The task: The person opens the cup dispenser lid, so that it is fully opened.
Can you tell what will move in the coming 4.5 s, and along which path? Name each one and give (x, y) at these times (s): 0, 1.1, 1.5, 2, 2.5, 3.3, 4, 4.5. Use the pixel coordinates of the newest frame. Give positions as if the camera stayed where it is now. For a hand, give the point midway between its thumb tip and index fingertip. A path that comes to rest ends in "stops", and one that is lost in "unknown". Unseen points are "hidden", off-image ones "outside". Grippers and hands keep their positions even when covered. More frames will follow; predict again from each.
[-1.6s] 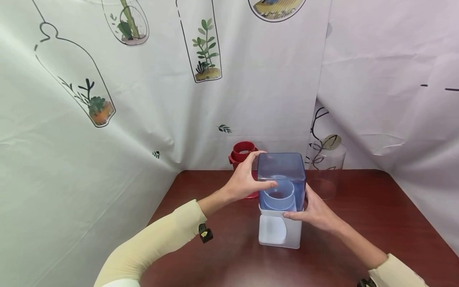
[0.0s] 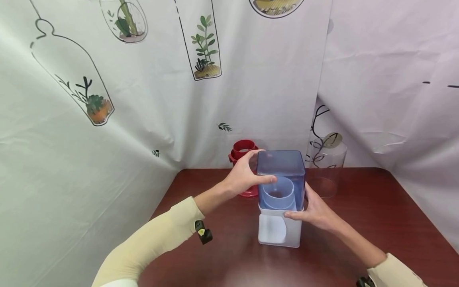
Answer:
translucent blue square lid: (281, 179) (282, 179) (280, 178) (278, 176) (273, 174) (265, 172) (255, 173) (245, 174)
left hand: (269, 166) (269, 168) (266, 167) (264, 164) (260, 161) (251, 161) (241, 162) (231, 164)

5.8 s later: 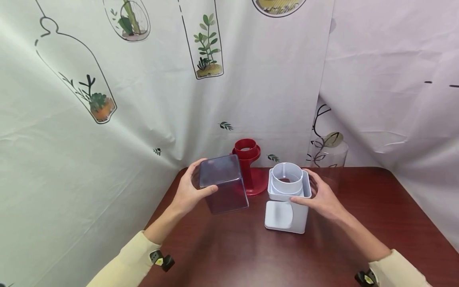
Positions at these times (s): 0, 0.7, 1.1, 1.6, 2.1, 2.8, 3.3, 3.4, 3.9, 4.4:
translucent blue square lid: (224, 183) (215, 185) (214, 185) (214, 185) (214, 185) (213, 184) (214, 181) (215, 180) stops
white cup dispenser base: (288, 199) (290, 186) (290, 183) (289, 179) (289, 175) (288, 172) stops
right hand: (295, 185) (298, 172) (299, 169) (295, 164) (296, 161) (296, 157) stops

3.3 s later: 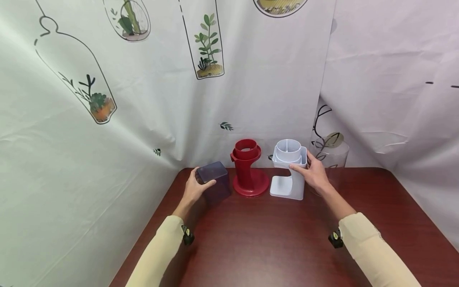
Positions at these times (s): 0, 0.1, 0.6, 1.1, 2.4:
right hand: (297, 157) (297, 157) (299, 158) (299, 158) (305, 169)

